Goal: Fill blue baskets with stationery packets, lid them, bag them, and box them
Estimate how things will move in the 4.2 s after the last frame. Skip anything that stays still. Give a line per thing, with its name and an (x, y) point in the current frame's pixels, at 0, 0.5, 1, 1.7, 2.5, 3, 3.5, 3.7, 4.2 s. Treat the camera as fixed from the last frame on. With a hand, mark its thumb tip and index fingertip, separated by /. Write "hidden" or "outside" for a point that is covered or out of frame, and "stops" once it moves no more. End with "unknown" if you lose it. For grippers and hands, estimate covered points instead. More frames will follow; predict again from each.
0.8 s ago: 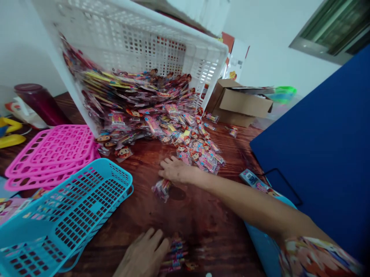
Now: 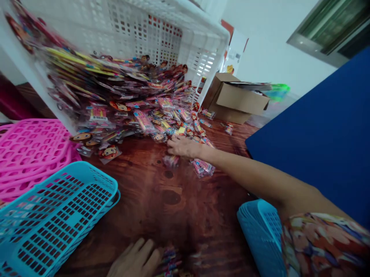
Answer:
clear pink stationery packet: (172, 160) (150, 213) (157, 246) hidden hidden hidden hidden hidden hidden
clear pink stationery packet: hidden hidden hidden (207, 168) (180, 202) (176, 233) stops
clear pink stationery packet: hidden hidden hidden hidden (208, 167) (203, 174) (199, 159) (203, 179) (207, 206)
pink stationery packet with cartoon girl: hidden hidden hidden (196, 157) (171, 173) (168, 176) stops
right hand: (176, 152)/(172, 153) (164, 221)/(160, 203) (173, 242)/(161, 238) (204, 158)/(203, 152) (184, 191)/(173, 190) (206, 173)/(198, 168) (193, 166)/(185, 155) (195, 178)/(193, 173) (199, 196)/(198, 184)

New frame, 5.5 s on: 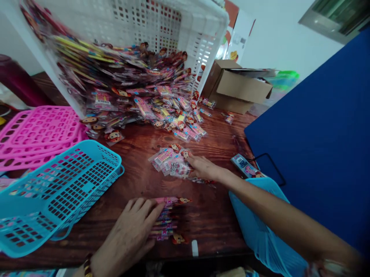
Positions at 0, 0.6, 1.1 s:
clear pink stationery packet: (194, 175) (184, 178) (184, 180)
right hand: (191, 176)/(186, 163) (190, 182)/(186, 173) (189, 188)/(187, 170)

